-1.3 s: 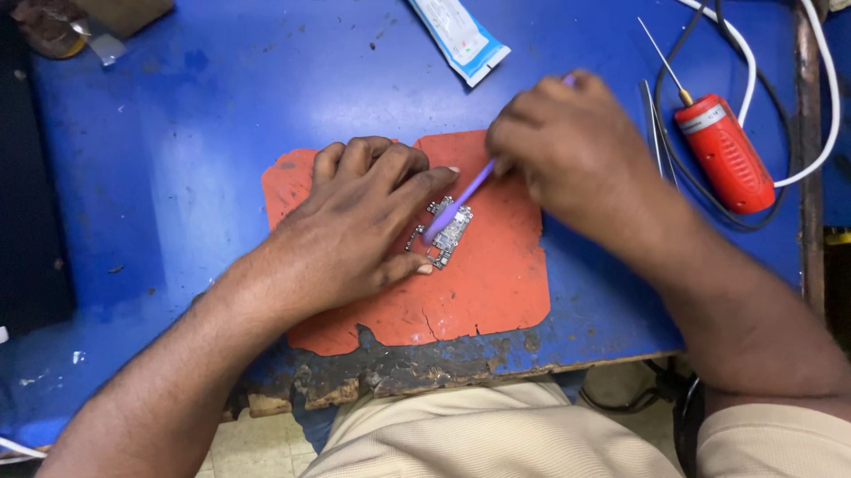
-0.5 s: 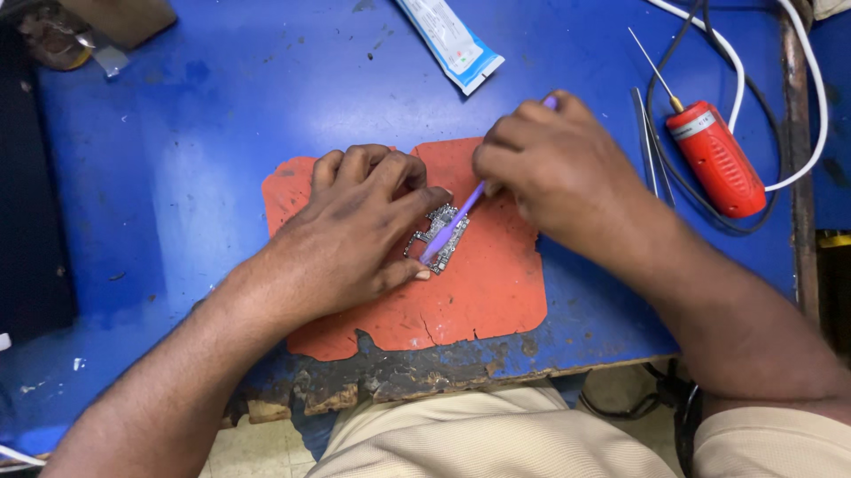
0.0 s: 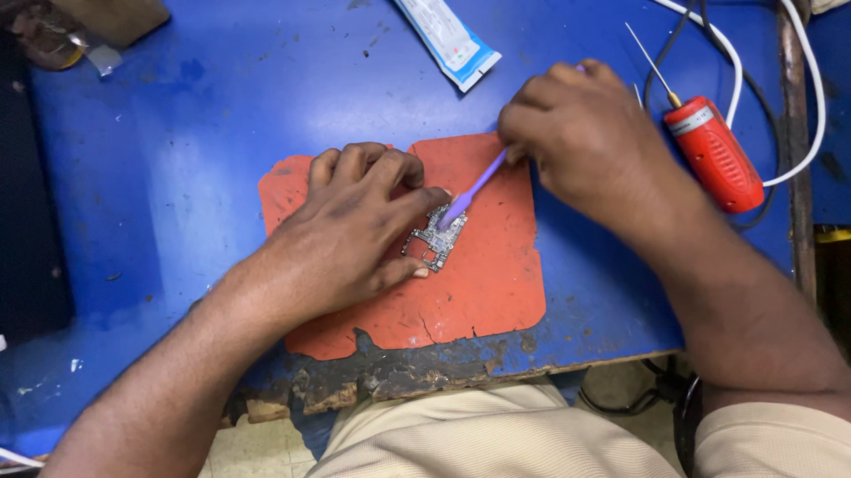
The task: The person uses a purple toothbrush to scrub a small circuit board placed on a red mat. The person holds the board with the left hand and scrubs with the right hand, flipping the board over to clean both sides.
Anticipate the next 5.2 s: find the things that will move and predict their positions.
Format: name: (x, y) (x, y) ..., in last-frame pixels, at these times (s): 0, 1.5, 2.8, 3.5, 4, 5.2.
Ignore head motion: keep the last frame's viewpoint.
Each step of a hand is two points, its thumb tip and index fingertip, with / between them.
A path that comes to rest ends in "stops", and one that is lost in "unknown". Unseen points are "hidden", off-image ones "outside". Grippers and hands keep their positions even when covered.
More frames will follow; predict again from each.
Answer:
purple toothbrush: (505, 154) (510, 142) (490, 164) (479, 182) (503, 150) (505, 150)
right hand: (515, 150)/(516, 150) (517, 153)/(512, 155) (517, 154)/(505, 155) (509, 166)/(503, 166) (514, 148)/(510, 148) (516, 149)/(512, 149)

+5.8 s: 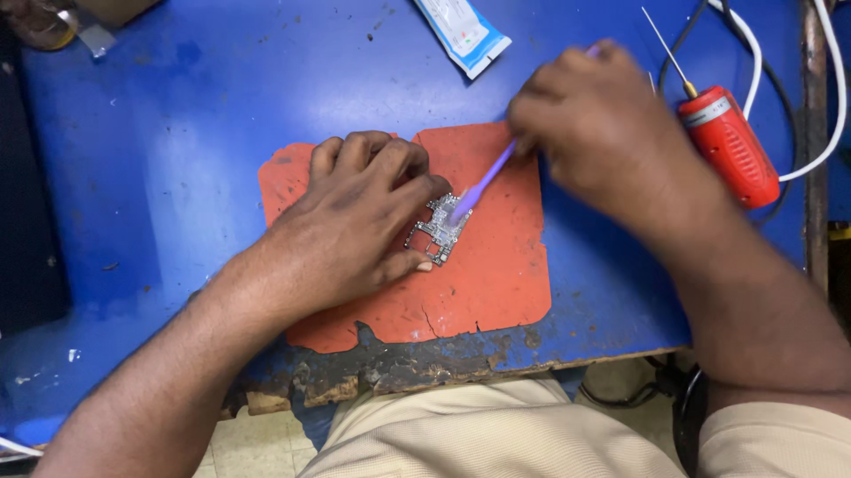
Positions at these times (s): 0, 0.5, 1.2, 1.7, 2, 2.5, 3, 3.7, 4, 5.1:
purple toothbrush: (515, 143) (506, 164) (550, 74) (532, 118) (520, 138) (500, 158) (477, 186) (471, 197) (469, 196) (488, 185)
small circuit board: (440, 227) (441, 227) (445, 188) (436, 230) (435, 229) (434, 236) (435, 238) (432, 241) (431, 241) (438, 239)
left hand: (424, 265)/(442, 187) (421, 261)/(444, 189) (423, 199)/(416, 187) (430, 207)/(437, 181) (419, 277)/(433, 192) (407, 271)/(441, 200) (391, 237)/(434, 210) (402, 236)/(437, 200) (405, 233)/(435, 200) (408, 235)/(437, 209)
right hand: (519, 137)/(515, 137) (513, 165)/(511, 161) (588, 72)/(568, 70) (550, 99)/(543, 108) (533, 127)/(539, 124) (502, 162)/(512, 145) (502, 175)/(493, 179) (517, 182)/(508, 179) (503, 167)/(507, 173) (527, 188)/(516, 178)

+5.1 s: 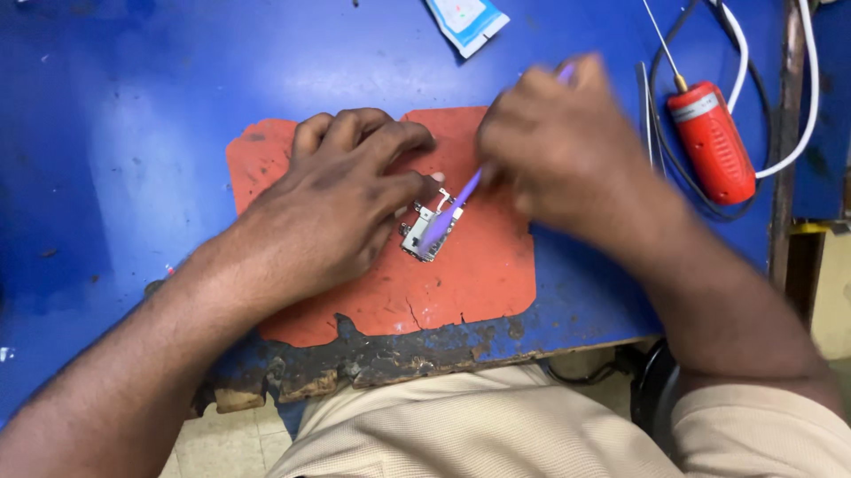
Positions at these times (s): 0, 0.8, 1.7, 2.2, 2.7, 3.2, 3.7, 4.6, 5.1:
purple toothbrush: (483, 170) (491, 167) (504, 155) (518, 140) (496, 160) (475, 187) (493, 156) (473, 181) (496, 155)
right hand: (523, 175)/(514, 164) (525, 163)/(513, 162) (520, 156)/(520, 157) (529, 146)/(525, 149) (508, 153)/(509, 156) (504, 170)/(497, 167) (517, 150)/(510, 148) (506, 172)/(495, 168) (509, 142)/(513, 148)

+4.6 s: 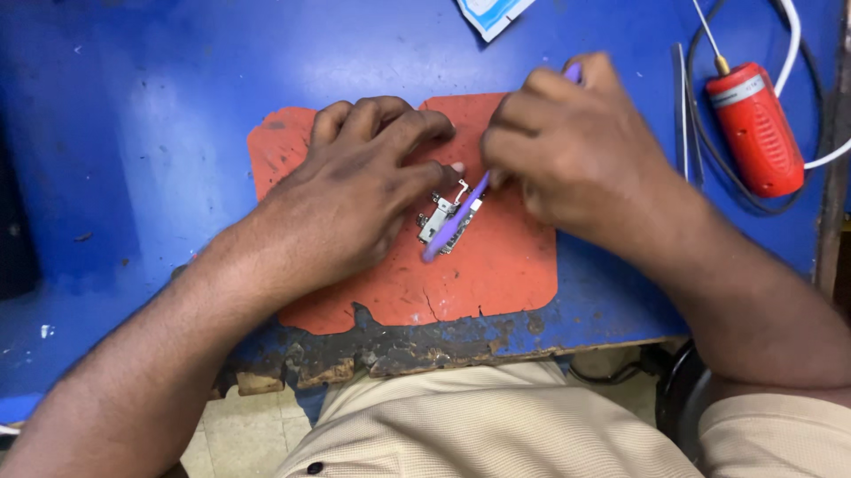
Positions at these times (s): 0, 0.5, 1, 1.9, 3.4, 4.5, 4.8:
purple toothbrush: (491, 171) (515, 144) (532, 131) (515, 151) (513, 139) (525, 122) (525, 125)
right hand: (526, 161)/(514, 157) (529, 129)/(533, 136) (533, 145)/(532, 142) (543, 161)/(535, 154) (526, 131)/(521, 136) (526, 126)/(528, 131) (527, 126)/(533, 134)

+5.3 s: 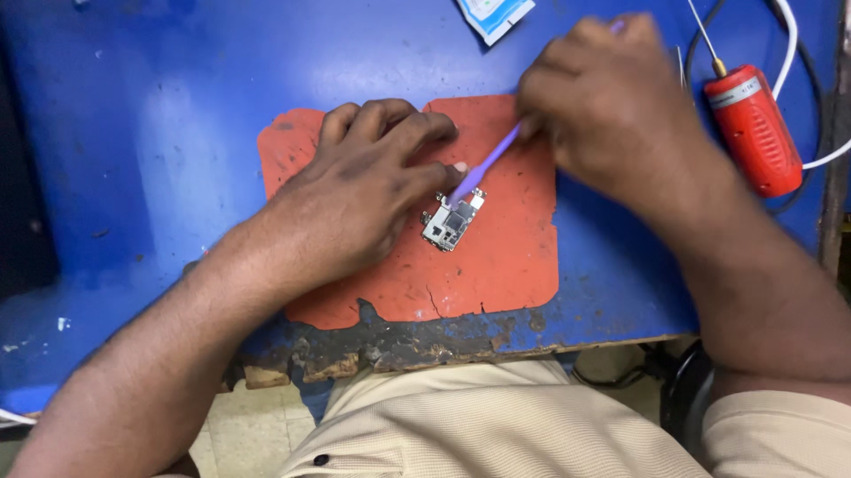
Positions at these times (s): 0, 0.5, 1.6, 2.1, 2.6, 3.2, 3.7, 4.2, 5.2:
purple toothbrush: (520, 129) (499, 159) (499, 156) (488, 188) (504, 153) (499, 174) (523, 139) (533, 139) (506, 175)
left hand: (420, 207)/(449, 183) (407, 206)/(453, 183) (403, 205)/(452, 183) (407, 204)/(452, 181) (406, 208)/(454, 187) (406, 208)/(454, 183) (413, 204)/(450, 187) (418, 204)/(454, 185) (403, 208)/(450, 184)
right hand: (519, 143)/(520, 144) (531, 165)/(515, 156) (519, 164)/(506, 160) (526, 168)/(512, 168) (537, 149)/(525, 149) (541, 161)/(529, 157) (536, 140)/(535, 137) (541, 137)/(536, 142) (530, 161)/(518, 153)

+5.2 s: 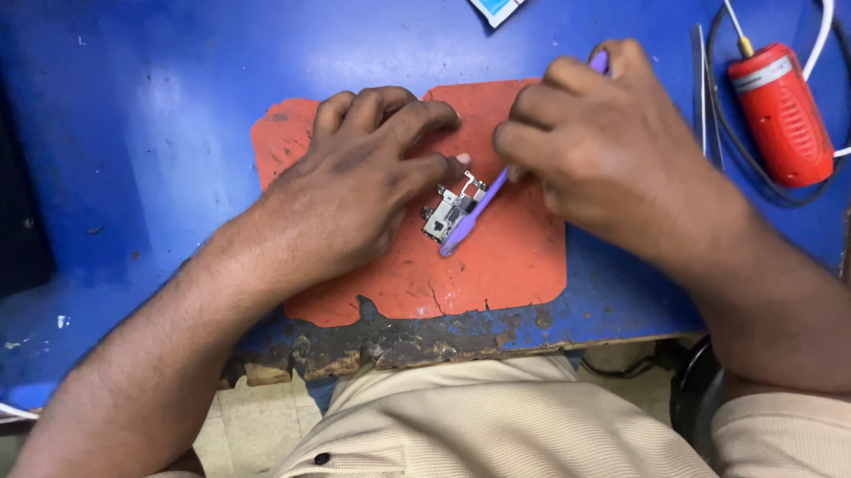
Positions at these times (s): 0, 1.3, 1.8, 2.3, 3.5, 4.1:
purple toothbrush: (511, 167) (346, 171) (370, 163) (376, 157) (386, 172) (397, 179)
left hand: (403, 203)/(451, 177) (432, 191)/(436, 176) (380, 182)/(386, 177) (411, 182)/(411, 172) (400, 190)/(398, 196) (408, 194)/(406, 192)
right hand: (536, 152)/(523, 144) (523, 115)/(526, 84) (521, 127)/(503, 124) (509, 137)/(483, 133) (496, 151)/(476, 141) (496, 147)/(478, 137)

